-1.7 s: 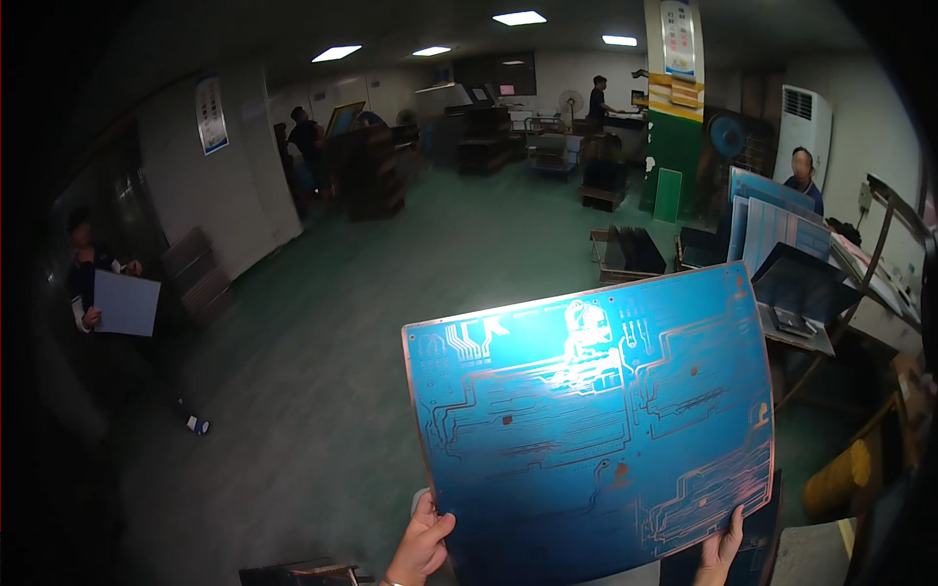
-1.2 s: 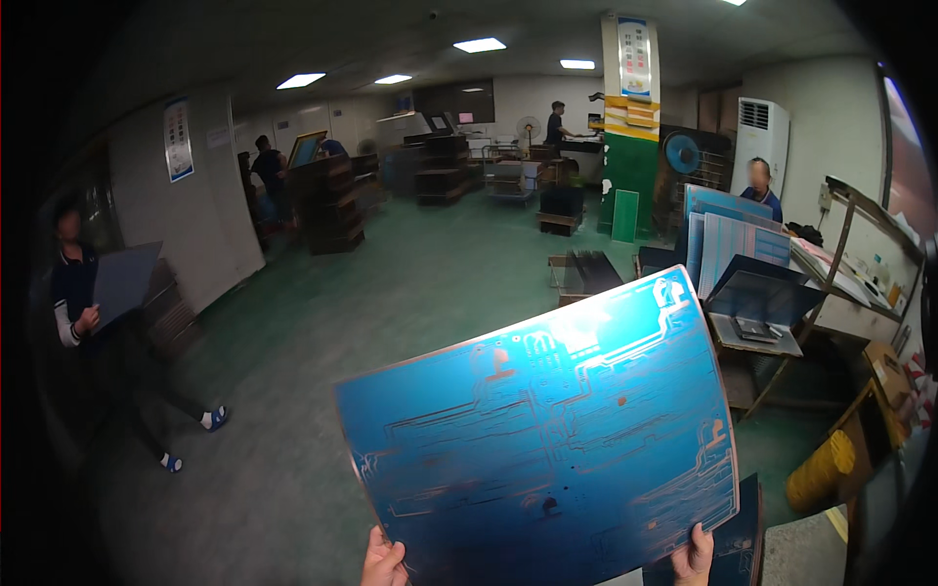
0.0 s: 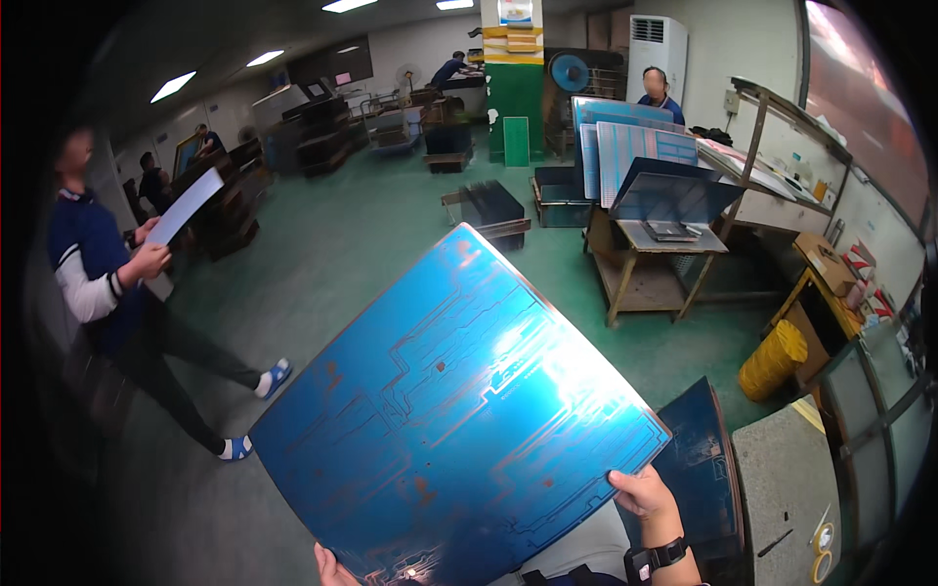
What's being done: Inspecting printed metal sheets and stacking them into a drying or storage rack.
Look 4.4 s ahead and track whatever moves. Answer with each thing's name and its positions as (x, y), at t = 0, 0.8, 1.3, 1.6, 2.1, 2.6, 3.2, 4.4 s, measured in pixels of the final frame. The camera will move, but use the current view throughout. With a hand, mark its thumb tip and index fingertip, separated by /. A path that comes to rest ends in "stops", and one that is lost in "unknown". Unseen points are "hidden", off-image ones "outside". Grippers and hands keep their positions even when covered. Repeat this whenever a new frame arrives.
blue printed circuit sheet: (457, 418) (452, 431) (493, 393) (540, 377) (535, 351) (470, 375) (479, 374) hidden
left hand: (338, 559)/(319, 543) (327, 550)/(324, 533) (384, 526)/(381, 515) (472, 502)/(481, 499) (401, 505)/(401, 503) (383, 505)/(387, 502) stops
right hand: (609, 473)/(603, 446) (613, 471)/(607, 444) (590, 500)/(587, 465) (628, 448)/(630, 425) (620, 353)/(614, 331) (495, 381)/(500, 360) (493, 348)/(494, 337) (462, 395)/(475, 376)

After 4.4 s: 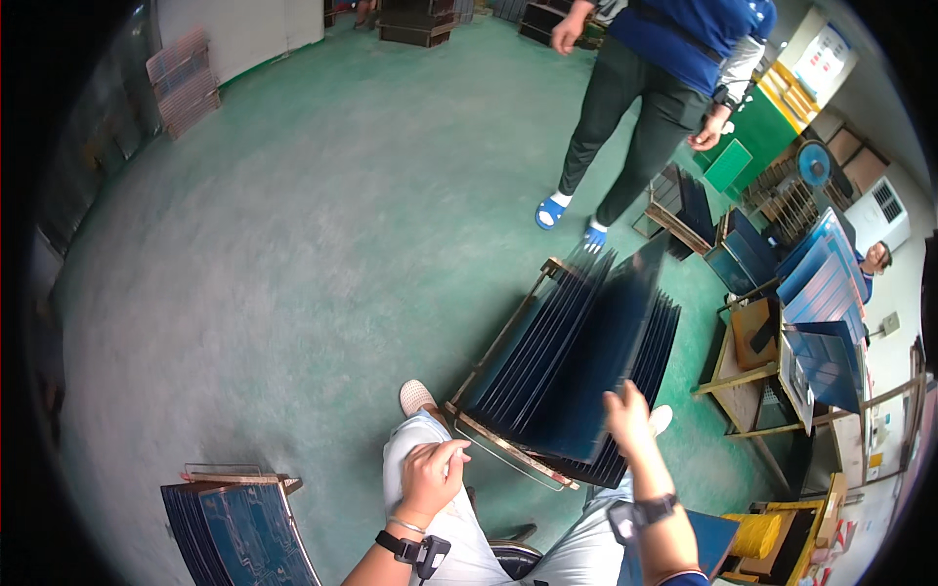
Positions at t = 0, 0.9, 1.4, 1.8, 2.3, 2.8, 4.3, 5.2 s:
blue printed circuit sheet: (601, 359) (670, 438) (687, 463) (682, 476) (725, 390) (703, 409) (674, 468) (669, 475)
left hand: (459, 451)/(464, 447) (463, 454)/(473, 456) (479, 490)/(487, 481) (472, 475)/(484, 469) (514, 525)/(524, 500) (460, 517)/(462, 487) (468, 531)/(491, 531) (421, 505)/(443, 496)
right hand: (608, 393)/(624, 380) (686, 566)/(680, 545) (714, 536)/(705, 524) (716, 532)/(703, 517) (710, 516)/(710, 493) (736, 540)/(742, 524) (715, 558)/(715, 540) (705, 575)/(713, 549)

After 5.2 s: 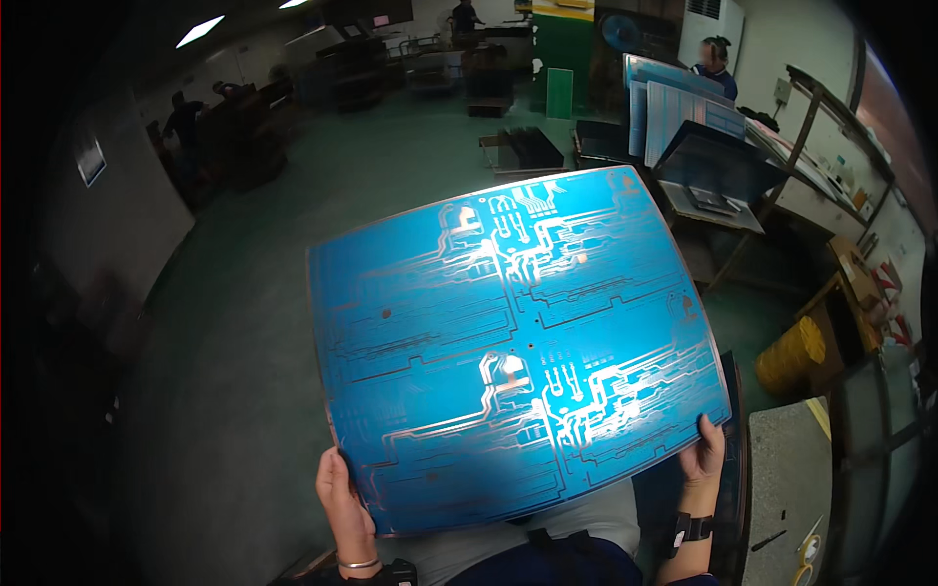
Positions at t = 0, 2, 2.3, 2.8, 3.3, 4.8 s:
blue printed circuit sheet: (520, 349) (493, 393) (493, 394) (490, 395) (511, 392) (432, 267)
left hand: (334, 453)/(351, 445) (312, 469)/(327, 465) (312, 471)/(326, 466) (310, 470)/(325, 466) (319, 462)/(335, 472) (407, 449)/(403, 428)
right hand: (704, 417)/(699, 390) (681, 399)/(673, 405) (681, 401)/(673, 407) (680, 405)/(675, 411) (688, 400)/(683, 410) (611, 376)/(598, 367)

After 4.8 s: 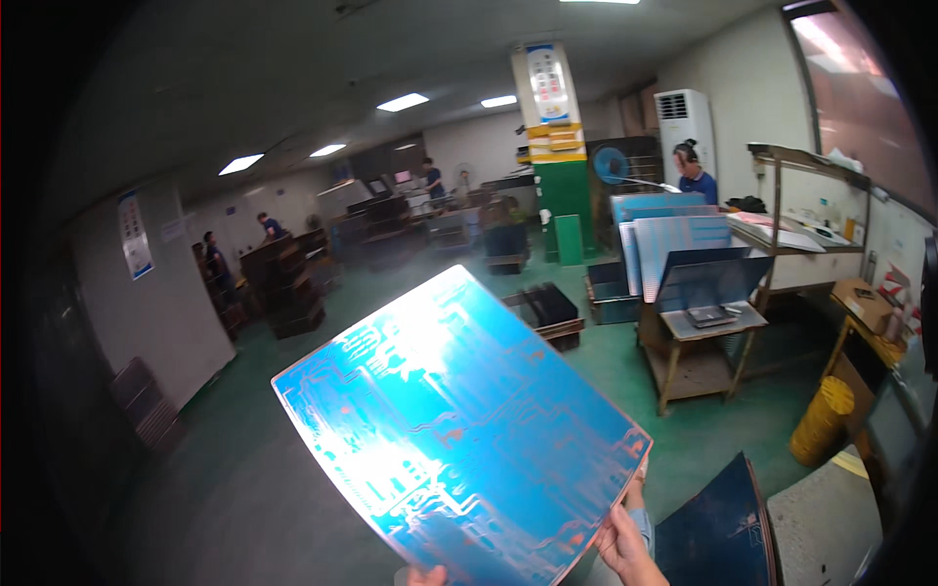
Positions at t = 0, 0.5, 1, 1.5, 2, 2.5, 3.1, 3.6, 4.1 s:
blue printed circuit sheet: (457, 432) (489, 478) (516, 485) (477, 372) (518, 488) (530, 558) stops
left hand: (436, 568)/(434, 553) (411, 574)/(425, 566) (392, 572)/(423, 566) (479, 575)/(488, 558) (396, 578)/(408, 572) outside outside stops
right hand: (619, 503)/(607, 497) (666, 501)/(662, 493) (647, 517)/(636, 519) (589, 524)/(584, 503) (721, 489)/(705, 482) (685, 551)/(690, 567) outside outside outside

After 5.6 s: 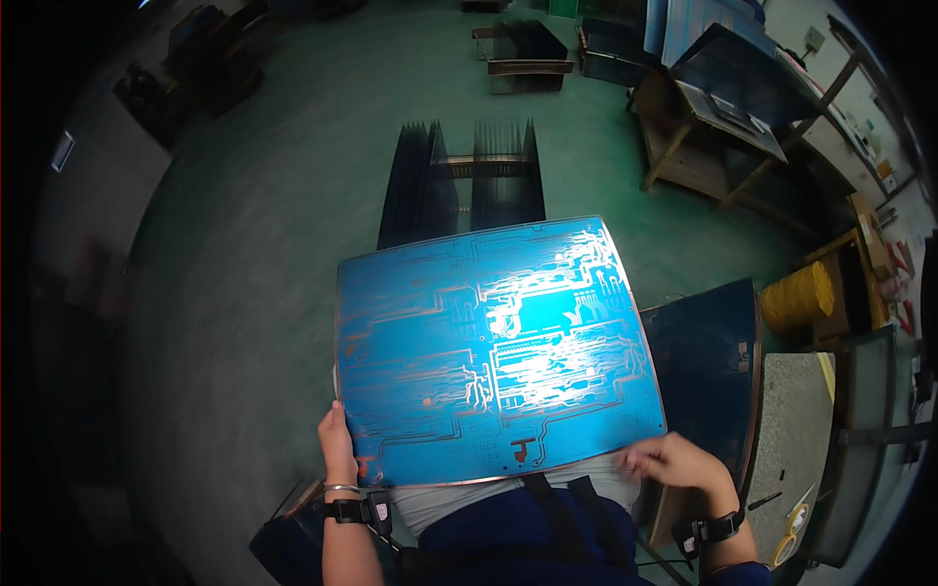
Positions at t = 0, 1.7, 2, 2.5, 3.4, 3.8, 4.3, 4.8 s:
blue printed circuit sheet: (491, 352) (472, 320) (480, 320) (467, 314) (481, 317) (478, 320) stops
left hand: (336, 402)/(355, 405) (286, 404)/(335, 400) (278, 404)/(331, 403) (276, 406)/(302, 407) (270, 409)/(294, 405) (271, 411)/(293, 403) (274, 415)/(295, 407) (271, 417)/(292, 414)
right hand: (632, 467)/(625, 474) (662, 360)/(655, 351) (675, 361)/(669, 348) (692, 370)/(693, 340) (684, 376)/(678, 353) (681, 380)/(676, 373) (680, 380)/(676, 374) (673, 376)/(670, 366)

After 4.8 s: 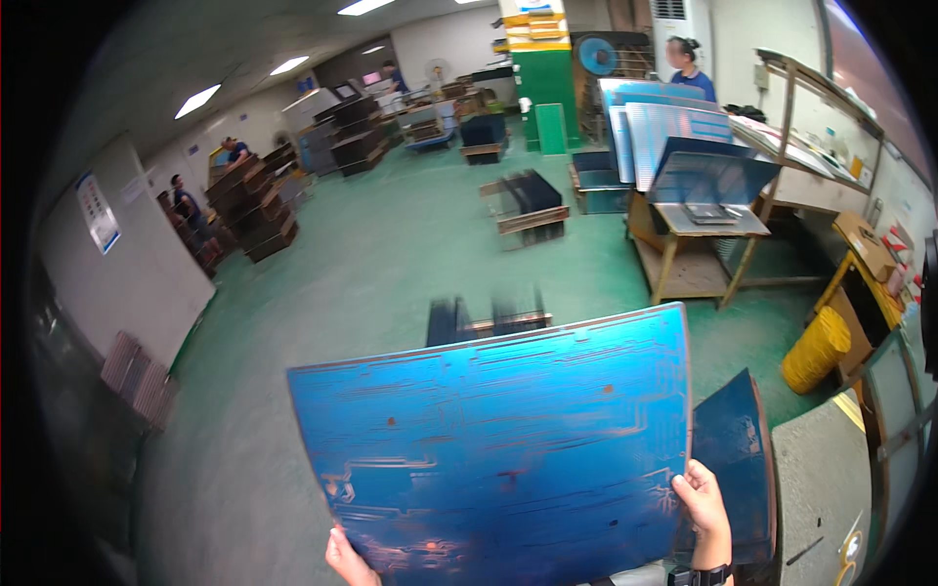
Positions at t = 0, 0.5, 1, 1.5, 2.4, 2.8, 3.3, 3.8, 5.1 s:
blue printed circuit sheet: (498, 457) (539, 448) (546, 459) (549, 513) (476, 431) (462, 374) (509, 395) (529, 410) (521, 424)
left hand: (333, 528)/(351, 528) (374, 519)/(395, 528) (378, 517)/(386, 511) (360, 509)/(359, 505) (361, 527)/(392, 503) (418, 520)/(418, 498) (413, 510)/(420, 493) (414, 498)/(436, 498) (387, 508)/(410, 508)
right hand: (673, 477)/(671, 471) (719, 446)/(709, 445) (730, 440)/(721, 433) (759, 393)/(752, 376) (661, 428)/(642, 411) (670, 429)/(653, 411) (692, 412)/(674, 421) (679, 439)/(667, 450) (643, 479)/(634, 464)

